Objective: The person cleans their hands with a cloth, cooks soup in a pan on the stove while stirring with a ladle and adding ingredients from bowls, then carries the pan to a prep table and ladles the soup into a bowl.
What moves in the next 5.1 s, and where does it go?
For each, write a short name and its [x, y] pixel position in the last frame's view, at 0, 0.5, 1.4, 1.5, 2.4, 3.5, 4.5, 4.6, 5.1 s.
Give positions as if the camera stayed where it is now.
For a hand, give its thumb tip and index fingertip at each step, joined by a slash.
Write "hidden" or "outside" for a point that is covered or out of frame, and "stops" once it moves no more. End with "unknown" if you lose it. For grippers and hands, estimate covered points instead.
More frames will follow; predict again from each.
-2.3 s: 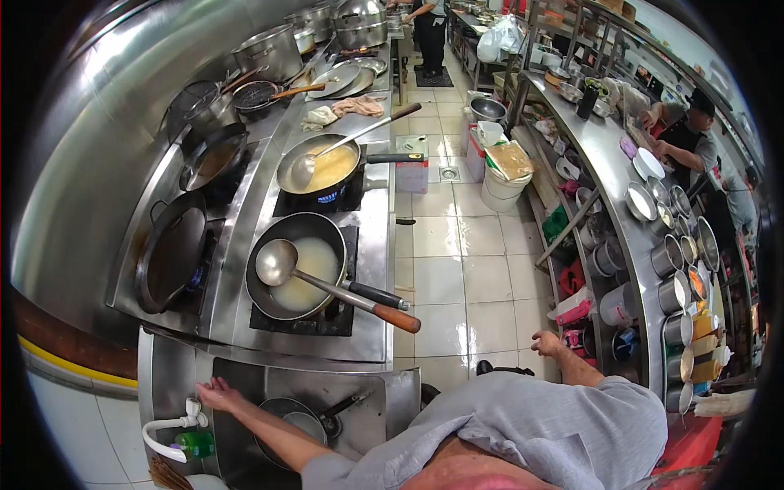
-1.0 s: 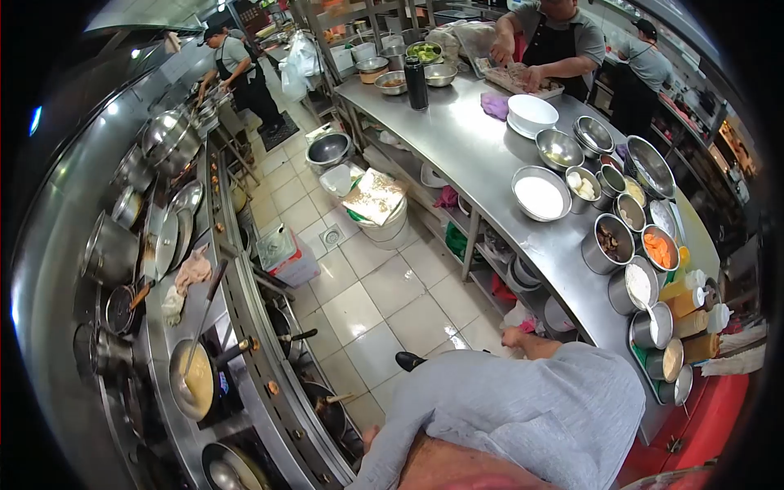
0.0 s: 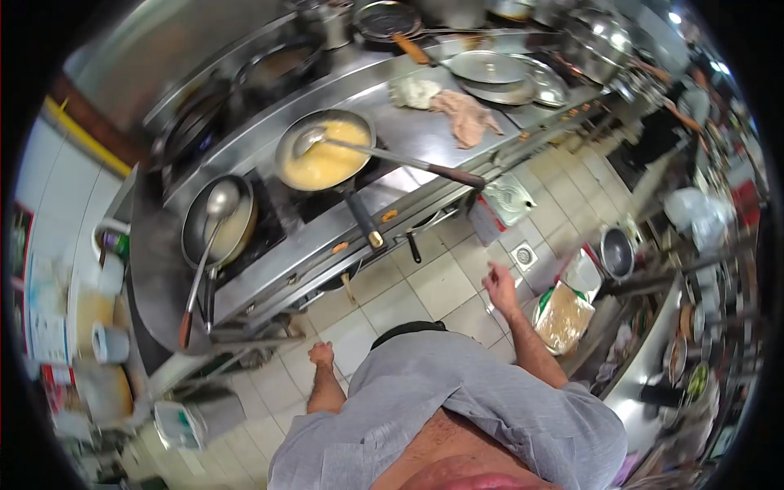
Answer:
long steel ladle with dark handle: [386, 154] [386, 154] [374, 148] [374, 146] [382, 158] [370, 168] [337, 191] [355, 184] [376, 162]
left hand: [329, 342]/[323, 342] [158, 377]/[159, 380] [128, 287]/[132, 298] stops
right hand: [484, 283]/[488, 266] [438, 183]/[430, 151] [415, 209]/[414, 179] [417, 205]/[413, 174] [417, 213]/[413, 182] [395, 218]/[394, 187] [356, 230]/[356, 215] [369, 234]/[370, 206] [413, 215]/[405, 182]

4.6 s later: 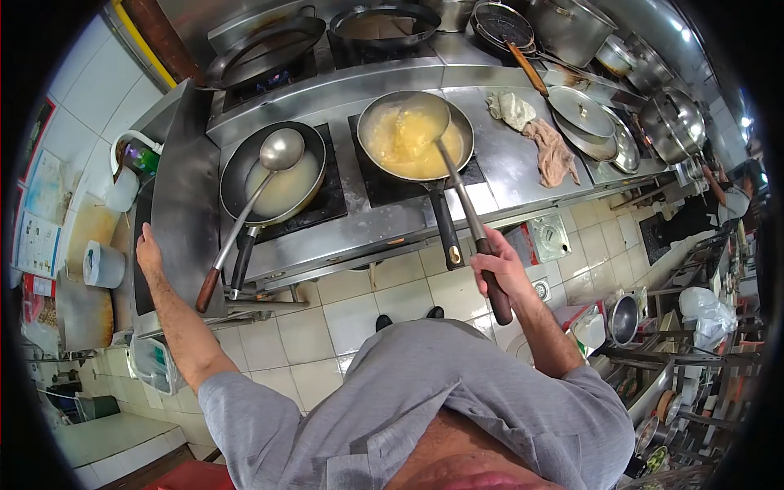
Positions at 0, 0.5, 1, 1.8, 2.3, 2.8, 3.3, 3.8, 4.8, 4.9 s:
long steel ladle with dark handle: [463, 196] [478, 176] [442, 207] [485, 188] [466, 174] [484, 180] [498, 207] [465, 169] [474, 193] [470, 194]
right hand: [475, 260]/[476, 228] [501, 246]/[505, 210] [464, 260]/[462, 247] [500, 269]/[504, 228] [493, 236]/[492, 198] [562, 232]/[535, 203] [580, 290]/[561, 247] [526, 239]/[506, 202] [488, 254]/[488, 224] [493, 251]/[485, 226]

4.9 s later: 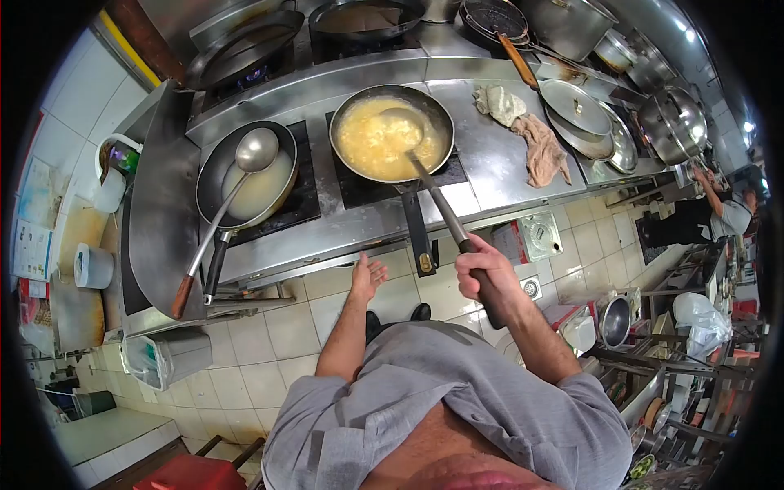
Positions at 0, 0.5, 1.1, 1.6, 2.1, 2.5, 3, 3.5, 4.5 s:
frying pan of yellow soup: [392, 136] [392, 136] [392, 136] [392, 136] [392, 136] [393, 135] [393, 145] [464, 216] outside
long steel ladle with dark handle: [439, 201] [450, 153] [441, 167] [478, 150] [456, 194] [466, 169] [428, 243] [512, 305] outside
left hand: [365, 253]/[371, 257] [365, 238]/[378, 240] [368, 241]/[375, 243] [378, 241]/[369, 243] [406, 238]/[429, 245] [425, 224]/[430, 233] [410, 257]/[402, 256] [396, 343]/[395, 336] outside
right hand: [461, 265]/[456, 235] [505, 239]/[497, 201] [526, 221]/[499, 195] [542, 221]/[527, 187] [494, 267]/[479, 234] [510, 251]/[507, 211] [429, 313]/[430, 277] [491, 400]/[513, 367] outside

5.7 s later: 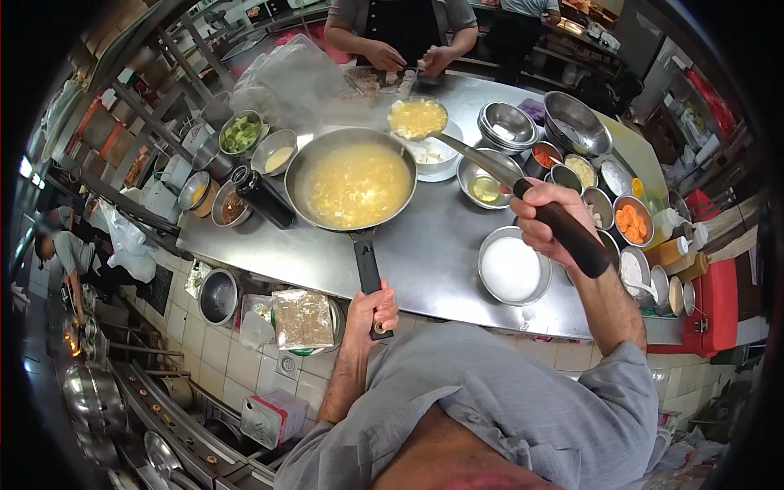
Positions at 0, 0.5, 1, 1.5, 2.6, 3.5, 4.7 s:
frying pan of yellow soup: [350, 181] [341, 188] [334, 196] [329, 202] [343, 195] [324, 198] [335, 193]
long steel ladle with dark handle: [492, 165] [483, 195] [453, 195] [429, 246] [476, 179] [433, 215] [421, 226]
left hand: [389, 291]/[381, 293] [379, 298]/[373, 296] [377, 303]/[370, 301] [381, 297]/[375, 296] [388, 303]/[380, 305] [375, 310]/[368, 309] [387, 305]/[376, 307]
right hand: [531, 192]/[524, 197] [505, 256]/[506, 217] [513, 262]/[497, 217] [469, 272]/[462, 264] [500, 227]/[496, 201] [536, 257]/[500, 226] [472, 253]/[459, 237]

